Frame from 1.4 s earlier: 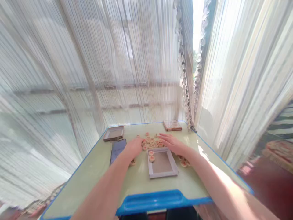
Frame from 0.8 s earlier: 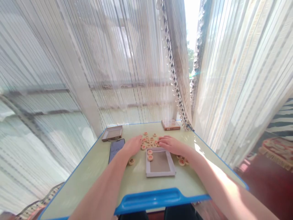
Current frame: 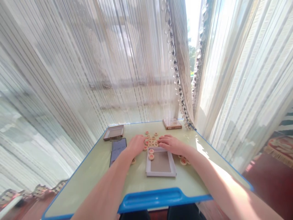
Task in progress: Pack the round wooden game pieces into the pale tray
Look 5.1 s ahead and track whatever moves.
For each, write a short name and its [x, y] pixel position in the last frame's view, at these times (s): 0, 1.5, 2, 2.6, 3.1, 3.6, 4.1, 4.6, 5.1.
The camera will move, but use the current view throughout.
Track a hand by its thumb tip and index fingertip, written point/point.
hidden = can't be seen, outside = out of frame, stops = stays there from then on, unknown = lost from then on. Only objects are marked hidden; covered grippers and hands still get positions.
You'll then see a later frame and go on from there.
round wooden game piece: hidden hidden [153, 135] [156, 137] [158, 136] [161, 135] [160, 135] [159, 136] [159, 138]
left hand: [143, 141]/[148, 140] [146, 138]/[148, 139] [154, 139]/[154, 135] [161, 141]/[159, 138] [163, 141]/[161, 137] [162, 138]/[162, 136] [159, 138]/[161, 135] [159, 138]/[160, 138] [161, 140]/[161, 140]
right hand: [159, 144]/[156, 142] [163, 147]/[158, 148] [163, 144]/[158, 141] [160, 137]/[161, 135] [161, 136]/[164, 134] [162, 135]/[164, 133] [162, 136]/[162, 134] [162, 140]/[160, 136] [161, 141]/[160, 139]

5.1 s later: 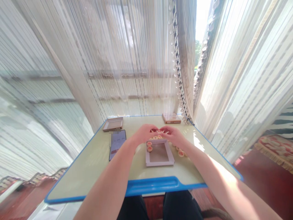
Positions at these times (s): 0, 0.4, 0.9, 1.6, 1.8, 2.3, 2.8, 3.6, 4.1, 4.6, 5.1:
round wooden game piece: [158, 131] [159, 134] [150, 145] [149, 144] [149, 145] stops
round wooden game piece: [159, 133] [159, 136] [150, 146] hidden hidden hidden hidden hidden hidden hidden hidden
left hand: [160, 133]/[160, 133] [149, 139]/[149, 141] [146, 141]/[146, 143] [146, 142]/[146, 143] [146, 143]/[147, 144] [147, 143]/[146, 144] [143, 141]/[144, 143] [146, 135]/[147, 137] [147, 135]/[149, 136] [148, 133]/[151, 135] [141, 123]/[143, 122]
right hand: [160, 134]/[159, 132] [159, 136]/[158, 134] [152, 146]/[149, 143] [151, 144]/[149, 144] [151, 145]/[149, 145] [152, 147]/[150, 147] [167, 131]/[165, 132] [164, 133]/[162, 135] [164, 133]/[162, 134] [165, 132]/[163, 132] [170, 134]/[168, 135]

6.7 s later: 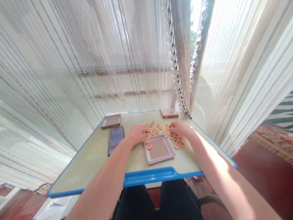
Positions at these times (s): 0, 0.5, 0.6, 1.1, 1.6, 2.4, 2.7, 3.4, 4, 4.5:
round wooden game piece: hidden hidden hidden [143, 129] [151, 126] [153, 126] [153, 127] [149, 144] stops
round wooden game piece: hidden hidden hidden [168, 124] [155, 127] [154, 128] [154, 129] [149, 147] [149, 148] hidden
left hand: [144, 132]/[149, 132] [146, 130]/[147, 131] [145, 131]/[147, 130] [146, 130]/[146, 129] [152, 128]/[152, 124] [153, 128]/[154, 127] [154, 129]/[155, 128] [143, 139]/[144, 141] [141, 140]/[142, 143] [142, 139]/[140, 144]
right hand: [172, 130]/[169, 130] [175, 128]/[172, 128] [175, 128]/[172, 128] [169, 125]/[166, 124] [155, 127]/[154, 128] [155, 128]/[154, 125] [154, 130]/[153, 127] [151, 148]/[147, 143] [150, 148]/[147, 145] [154, 145]/[150, 144]

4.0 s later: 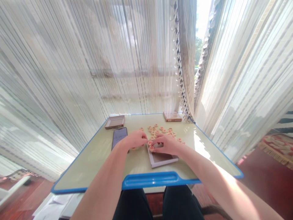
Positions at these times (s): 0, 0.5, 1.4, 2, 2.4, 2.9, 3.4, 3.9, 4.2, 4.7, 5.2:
left hand: [145, 141]/[145, 145] [145, 141]/[143, 145] [145, 141]/[144, 146] [145, 134]/[145, 135] [145, 130]/[146, 132] [146, 131]/[147, 134] [145, 129]/[147, 128] [145, 132]/[147, 132] stops
right hand: [153, 151]/[151, 147] [157, 148]/[154, 147] [162, 141]/[158, 141] [161, 138]/[158, 139] [171, 130]/[170, 130] [176, 130]/[174, 131] [173, 133]/[171, 132] [163, 131]/[160, 131] [162, 130]/[162, 133] [164, 132]/[163, 132] [164, 130]/[161, 129]

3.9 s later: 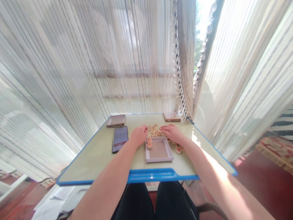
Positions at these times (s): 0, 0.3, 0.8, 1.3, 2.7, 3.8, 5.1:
left hand: [145, 131]/[147, 131] [145, 131]/[147, 131] [145, 131]/[147, 132] [145, 131]/[147, 132] [145, 132]/[147, 133] [143, 134]/[146, 131] [150, 135]/[149, 135]
right hand: [162, 130]/[159, 131] [161, 130]/[161, 133] [163, 132]/[162, 132] [163, 130]/[160, 128] [164, 130]/[162, 131] [171, 131]/[169, 130] [169, 131]/[165, 132]

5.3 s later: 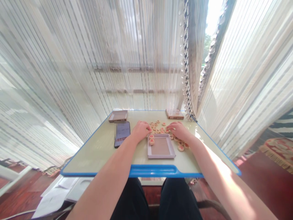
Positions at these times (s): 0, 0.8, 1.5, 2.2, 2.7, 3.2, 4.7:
left hand: [152, 131]/[151, 132] [152, 130]/[151, 130] [151, 131]/[150, 130] [145, 129]/[149, 127] [144, 128]/[148, 126] [146, 127]/[149, 126] [147, 128]/[150, 128]
right hand: [171, 128]/[167, 129] [172, 127]/[168, 128] [174, 124]/[169, 124] [172, 123]/[169, 123] unknown

